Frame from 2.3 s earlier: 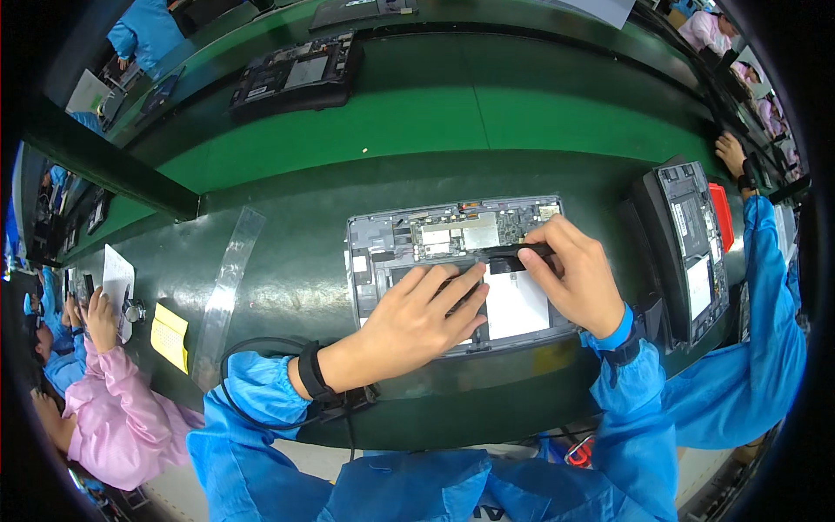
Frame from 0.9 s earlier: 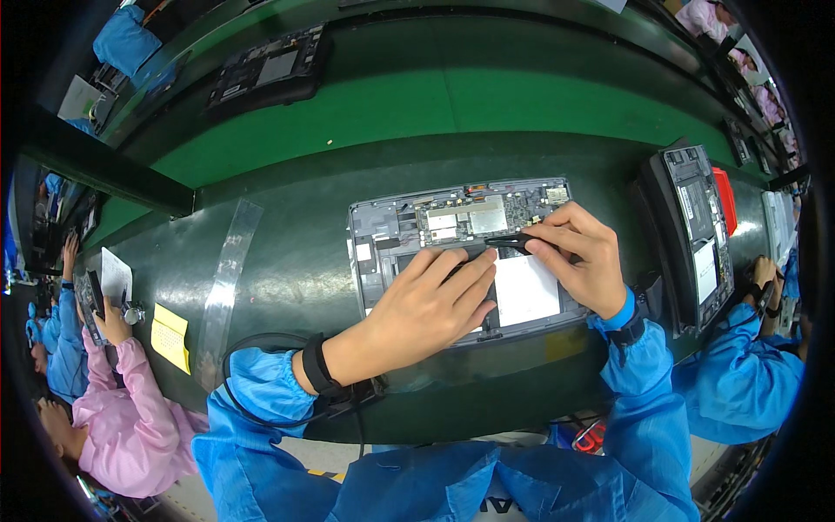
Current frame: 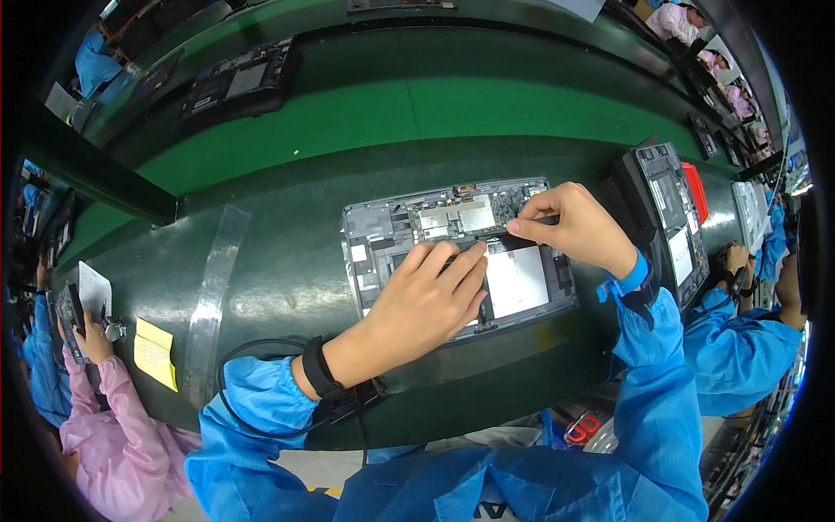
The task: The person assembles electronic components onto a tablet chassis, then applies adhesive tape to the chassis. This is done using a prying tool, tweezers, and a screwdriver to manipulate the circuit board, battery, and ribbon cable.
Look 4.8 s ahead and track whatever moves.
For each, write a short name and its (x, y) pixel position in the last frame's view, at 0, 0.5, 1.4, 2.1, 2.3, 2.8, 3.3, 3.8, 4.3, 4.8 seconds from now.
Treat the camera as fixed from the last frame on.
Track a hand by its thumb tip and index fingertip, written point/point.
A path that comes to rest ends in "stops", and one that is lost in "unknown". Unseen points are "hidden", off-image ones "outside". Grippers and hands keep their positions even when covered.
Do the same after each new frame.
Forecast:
black tweezers: (538, 222) (535, 220) (534, 223) (536, 220) (539, 216) (490, 188) (509, 271) (517, 298) (602, 372) (581, 335)
right hand: (510, 227)/(526, 230) (506, 227)/(520, 230) (505, 232)/(519, 234) (504, 227)/(517, 228) (508, 223)/(520, 221) (479, 233)/(492, 194) (503, 249)/(486, 235) (520, 311)/(513, 279) (581, 384)/(584, 368) (556, 338)/(558, 329)

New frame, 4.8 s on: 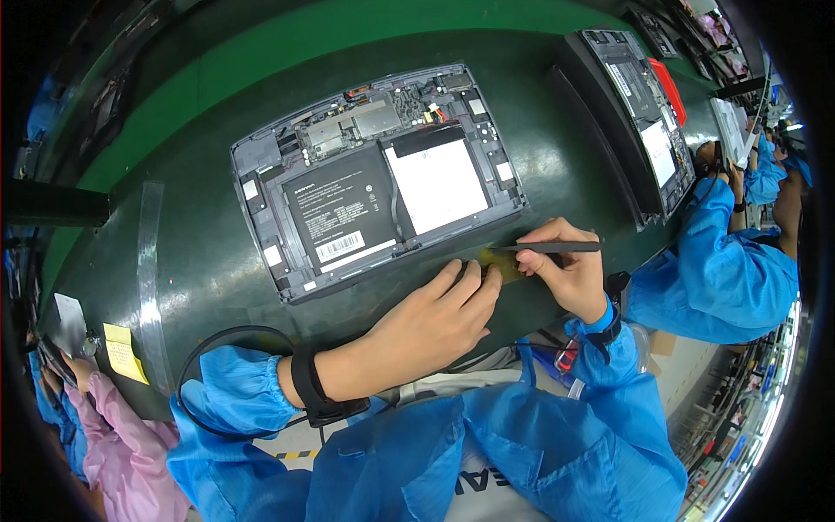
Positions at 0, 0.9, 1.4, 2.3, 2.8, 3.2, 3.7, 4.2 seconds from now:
black tweezers: (551, 247) (497, 160) (475, 174) (559, 253) (559, 281) (530, 57) (447, 50) (425, 58)
small yellow tape piece: (491, 256) (422, 183) (409, 201) (390, 197) (390, 197) hidden hidden hidden
small yellow tape piece: hidden hidden hidden (493, 259) (493, 259) (447, 82) (441, 118) (431, 131)
left hand: (473, 333)/(483, 285) (387, 282)/(406, 230) (379, 271)/(398, 221) (480, 337)/(489, 282) (479, 335)/(485, 288) (433, 173)/(421, 123) (431, 185)/(447, 137) (431, 191)/(449, 140)
right hand: (519, 253)/(522, 242) (475, 183)/(471, 158) (455, 201)/(449, 176) (534, 258)/(536, 247) (534, 279)/(541, 253) (520, 61)/(520, 22) (447, 50)/(437, 37) (427, 69)/(420, 51)

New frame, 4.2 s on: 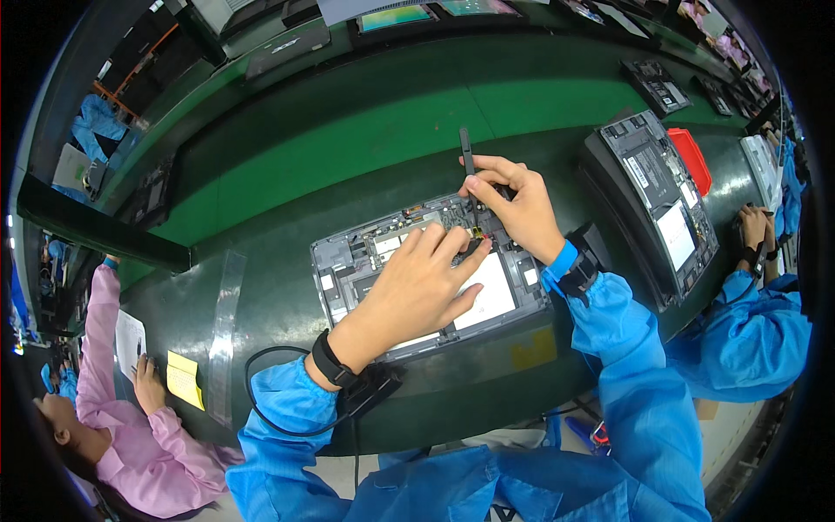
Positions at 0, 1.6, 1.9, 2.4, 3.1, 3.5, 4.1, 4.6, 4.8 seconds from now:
black tweezers: (468, 170) (533, 150) (534, 395) (488, 396) (506, 381) (549, 313) (480, 359) (475, 364) (472, 382)
left hand: (471, 289)/(486, 247) (488, 409)/(482, 367) (490, 412)/(481, 394) (458, 423)/(445, 424) (444, 408)/(425, 386) (429, 408)/(424, 377) (417, 400)/(418, 373) (407, 393)/(409, 369) (406, 392)/(408, 369)
right hand: (469, 182)/(464, 162) (499, 171)/(502, 147) (509, 409)/(515, 390) (466, 414)/(462, 397) (475, 396)/(478, 385) (520, 328)/(522, 320) (452, 373)/(457, 358) (450, 371)/(443, 351) (449, 379)/(432, 352)

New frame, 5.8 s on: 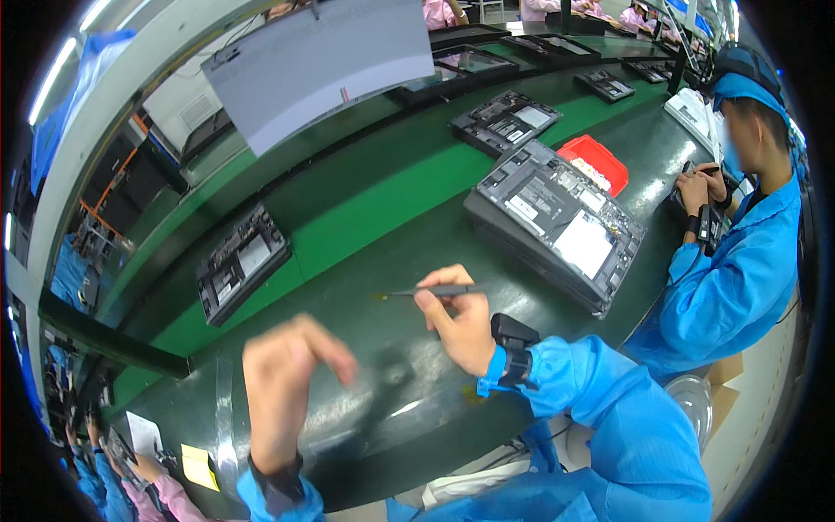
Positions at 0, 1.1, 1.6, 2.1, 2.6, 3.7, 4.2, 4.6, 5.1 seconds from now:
black tweezers: (436, 291) (489, 291) (446, 248) (439, 283) (434, 293) (457, 257) (437, 272) (421, 249) (420, 281)
open tablet chassis with battery: (506, 123) (372, 166) (362, 334) (364, 338) (364, 338) (366, 335) (382, 307) (385, 303) (372, 354)
small yellow tape piece: (378, 296) (434, 256) (398, 288) (402, 326) (391, 338) (406, 331) hidden hidden hidden
left hand: (300, 344)/(346, 364) (309, 190)/(311, 193) (281, 295)/(280, 276) (404, 366)/(410, 339) (399, 371)/(413, 351) (373, 407)/(384, 389) (445, 442)/(450, 407) (322, 336)/(304, 310) (399, 370)/(396, 337)
right hand: (413, 294)/(420, 287) (451, 295)/(469, 268) (431, 251)/(432, 251) (423, 293)/(425, 291) (419, 309)/(424, 306) (436, 265)/(441, 266) (424, 282)/(426, 284) (407, 253)/(411, 254) (411, 278)/(410, 279)

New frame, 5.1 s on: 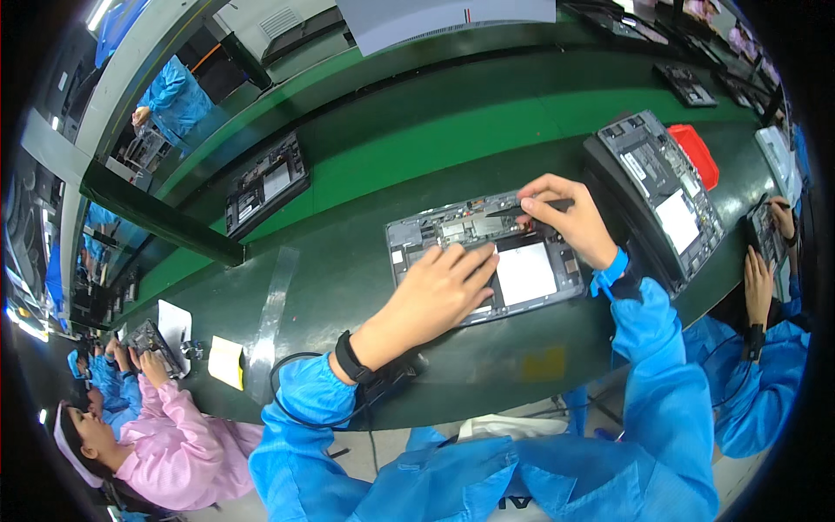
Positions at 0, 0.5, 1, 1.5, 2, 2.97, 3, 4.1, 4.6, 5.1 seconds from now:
black tweezers: (530, 207) (525, 236) (513, 255) (515, 256) (515, 258) (515, 261) (515, 261) (514, 257) (531, 244) (544, 242)
left hand: (486, 294)/(494, 258) (470, 317)/(487, 285) (472, 317)/(487, 286) (474, 315)/(490, 284) (473, 314)/(490, 284) (473, 319)/(489, 286) (473, 319)/(489, 287) (474, 314)/(489, 279) (474, 312)/(489, 277) (475, 306)/(488, 271)
right hand: (523, 201)/(519, 203) (526, 247)/(526, 229) (523, 263)/(524, 248) (526, 261)/(524, 245) (525, 264)/(523, 250) (523, 265)/(521, 252) (523, 266)/(521, 252) (521, 261)/(520, 249) (530, 245)/(535, 239) (517, 247)/(533, 252)

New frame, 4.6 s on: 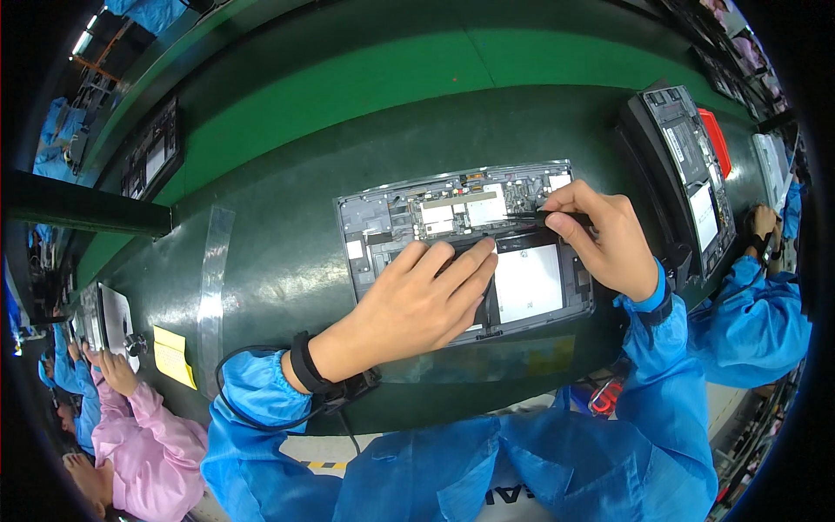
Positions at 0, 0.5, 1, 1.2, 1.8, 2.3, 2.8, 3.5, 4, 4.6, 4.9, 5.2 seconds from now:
black tweezers: (545, 217) (561, 213) (559, 210) (559, 211) (493, 180) (508, 258) (537, 363) (510, 367) (495, 388) (566, 264) (556, 267) (574, 250)
small yellow tape piece: hidden hidden hidden hidden hidden hidden (425, 370) (425, 370) (428, 372) (500, 274) (490, 273) (491, 274)
left hand: (465, 299)/(488, 257) (468, 293)/(489, 251) (469, 293)/(492, 251) (465, 293)/(488, 251) (491, 403)/(517, 364) (542, 382)/(566, 331) (503, 435)/(516, 408) (451, 421)/(452, 389) (445, 415)/(443, 382) (461, 350)/(490, 304) (462, 352)/(487, 302) (465, 348)/(482, 302)
right hand: (546, 219)/(550, 210) (526, 217)/(541, 222) (521, 215)/(533, 224) (520, 215)/(533, 222) (489, 212)/(498, 177) (527, 242)/(496, 220) (551, 363)/(550, 346) (484, 372)/(496, 360) (472, 386)/(471, 370) (548, 276)/(552, 257) (537, 282)/(541, 263) (549, 266)/(556, 250)

